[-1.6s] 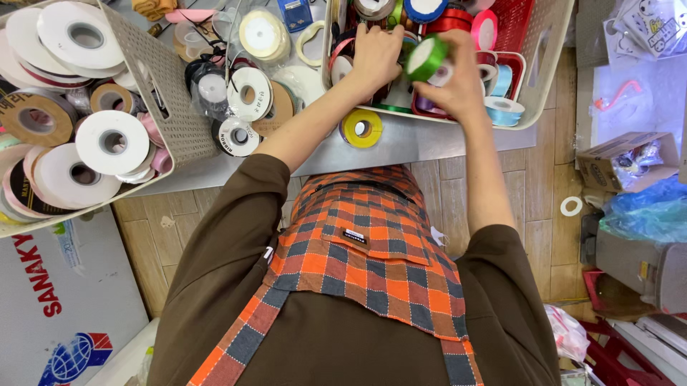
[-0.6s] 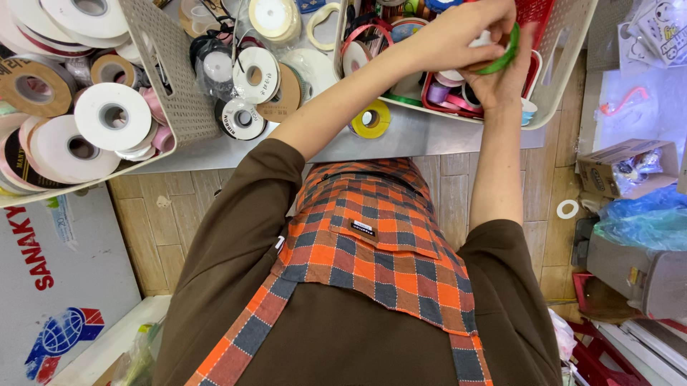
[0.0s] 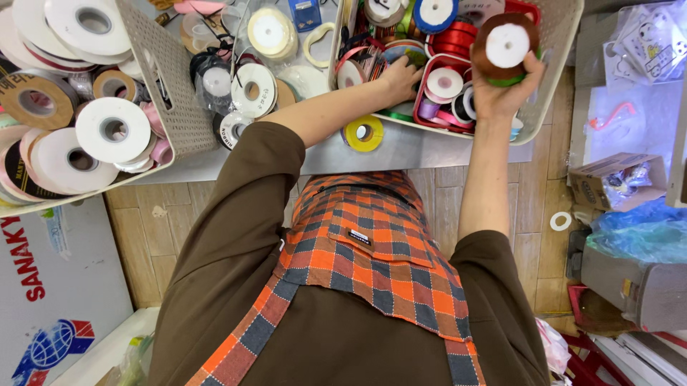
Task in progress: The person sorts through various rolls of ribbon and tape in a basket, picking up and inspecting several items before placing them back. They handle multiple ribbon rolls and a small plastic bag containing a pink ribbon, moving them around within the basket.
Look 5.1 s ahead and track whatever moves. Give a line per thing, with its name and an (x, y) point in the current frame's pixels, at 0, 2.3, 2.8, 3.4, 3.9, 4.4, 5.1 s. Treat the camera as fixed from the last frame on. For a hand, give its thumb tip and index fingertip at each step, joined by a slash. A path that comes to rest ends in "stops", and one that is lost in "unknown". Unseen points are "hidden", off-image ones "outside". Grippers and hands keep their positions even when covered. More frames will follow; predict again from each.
green ribbon roll: (507, 75) (493, 66) (493, 68) (497, 72) (496, 75) (493, 71) (488, 74)
brown ribbon roll: (506, 47) (482, 43) (483, 45) (486, 46) (483, 49) (478, 46) (471, 53)
left hand: (405, 96)/(410, 95) outside unknown
right hand: (531, 57)/(523, 28) (507, 47)/(507, 12) (508, 48)/(509, 14) (511, 51)/(515, 16) (508, 54)/(513, 19) (503, 52)/(506, 15) (495, 56)/(502, 21)

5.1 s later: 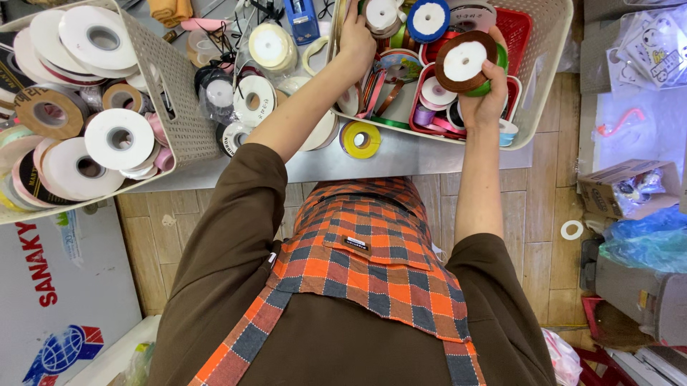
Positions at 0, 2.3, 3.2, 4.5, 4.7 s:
green ribbon roll: (482, 83) (466, 63) hidden (402, 99) (402, 99)
brown ribbon roll: (465, 62) (439, 72) hidden hidden hidden
thin white spool of pink ribbon: (348, 99) (348, 99) (348, 99) (420, 67) (433, 67)
right hand: (487, 65)/(494, 31) (454, 68)/(462, 47) (378, 89)/(398, 63) (451, 109)/(457, 97) (447, 108)/(474, 72)

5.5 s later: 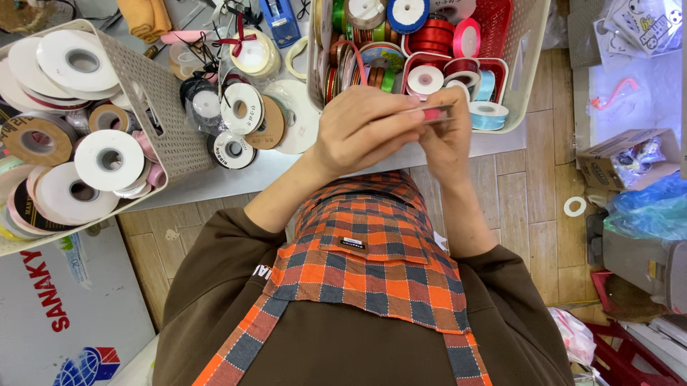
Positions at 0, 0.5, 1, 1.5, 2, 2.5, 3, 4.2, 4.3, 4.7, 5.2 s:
thin white spool of pink ribbon: (429, 114) (415, 101) (415, 135) (414, 126) (419, 107) (415, 114) (399, 105) outside outside (498, 19) hidden
hot pink ribbon roll: (467, 39) (467, 39) (467, 39) (467, 39) (467, 39) (467, 39) (467, 39) (467, 39) (467, 39) (467, 39) (474, 53)
left hand: (417, 131)/(410, 116) (392, 127)/(391, 112) (400, 151)/(380, 142) (399, 142)/(397, 130) (399, 133)/(387, 119) (388, 134)/(373, 119) (377, 120)/(372, 105) outside outside (496, 20)/(498, 15) (468, 46)/(483, 36)
right hand: (416, 122)/(427, 107) (396, 120)/(438, 76) (426, 140)/(425, 122) (405, 136)/(419, 108) (422, 123)/(409, 86) (419, 128)/(419, 101) (395, 119)/(410, 96) (467, 115)/(476, 104) (469, 114)/(476, 103) stops

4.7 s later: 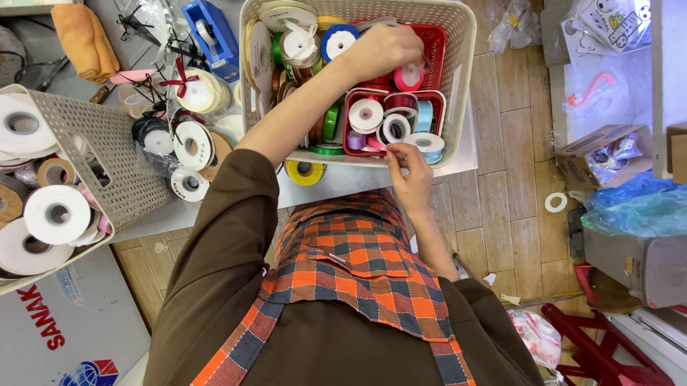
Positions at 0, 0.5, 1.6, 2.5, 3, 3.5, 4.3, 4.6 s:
beige ribbon roll: (299, 47) (299, 47) (299, 47) (299, 47) (276, 57) (315, 127) (303, 163) (311, 167)
hot pink ribbon roll: (408, 76) (410, 83) hidden (369, 65) stops
left hand: (411, 64)/(412, 59) (397, 82)/(410, 71) (423, 45)/(429, 33) (280, 160)/(267, 142) (236, 177)/(217, 155) (266, 161)/(253, 128) (263, 160)/(263, 149) (264, 176)/(258, 154)
right hand: (389, 154)/(392, 146) (389, 156)/(391, 151) (389, 154)/(390, 148) (313, 88)/(303, 69) (275, 74)/(267, 59) (314, 141)/(307, 111) (298, 169)/(296, 124) (308, 163)/(308, 125)

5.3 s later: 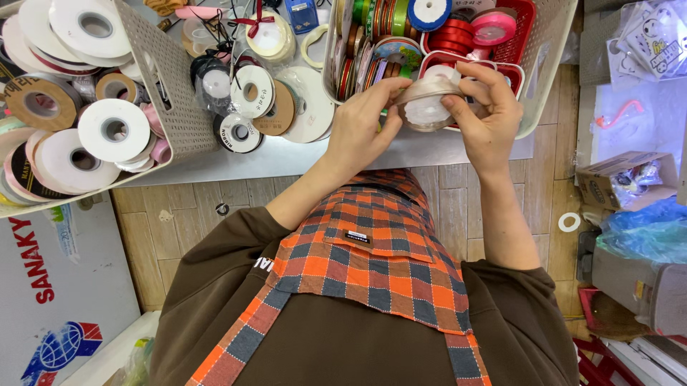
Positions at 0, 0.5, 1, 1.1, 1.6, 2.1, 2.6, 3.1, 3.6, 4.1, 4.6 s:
beige ribbon roll: (428, 105) (431, 117) (490, 49) (507, 35) (488, 42) (491, 40) stops
blue ribbon roll: (428, 9) (428, 9) (428, 9) (428, 9) (428, 9) (423, 16) (405, 93) (405, 90) (412, 93) stops
left hand: (395, 107)/(404, 80) (430, 111)/(429, 93) (405, 113)/(404, 76) (396, 114)/(396, 80) (362, 123)/(363, 94) (368, 124)/(370, 97) (392, 84)/(404, 75) (392, 89)/(398, 78) (391, 101)/(407, 63) (390, 100)/(400, 68) (373, 95)/(364, 79)
right hand: (443, 99)/(462, 69) (427, 119)/(440, 77) (508, 54)/(506, 34) (516, 37)/(517, 19) (491, 37)/(499, 11) (427, 20)/outside (416, 87)/(410, 84) (408, 94)/(405, 90) (410, 108)/(408, 81) (409, 105)/(414, 78) outside

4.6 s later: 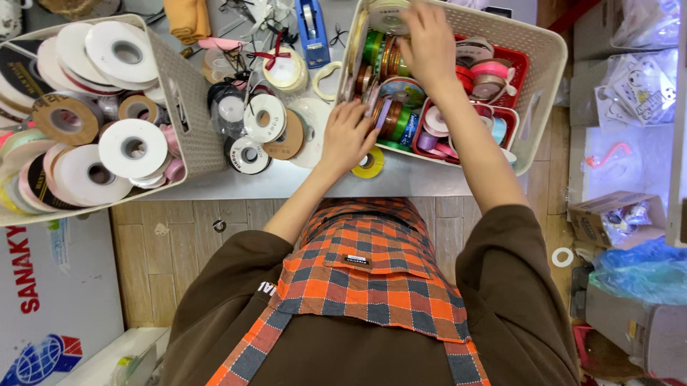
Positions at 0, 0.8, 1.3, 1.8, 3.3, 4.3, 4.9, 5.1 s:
left hand: (377, 129)/(370, 115) (379, 126)/(374, 123) (379, 126)/(375, 122) (377, 127)/(374, 125) (377, 128)/(374, 127) (377, 127)/(373, 126) (348, 128)/(341, 104) (312, 146)/(279, 112)
right hand: (403, 43)/(405, 20) (431, 42)/(433, 24) (430, 33)/(431, 23) (416, 31)/(419, 23) (414, 45)/(420, 29) (407, 45)/(410, 21) (399, 86)/(392, 72) (410, 118)/(405, 112)

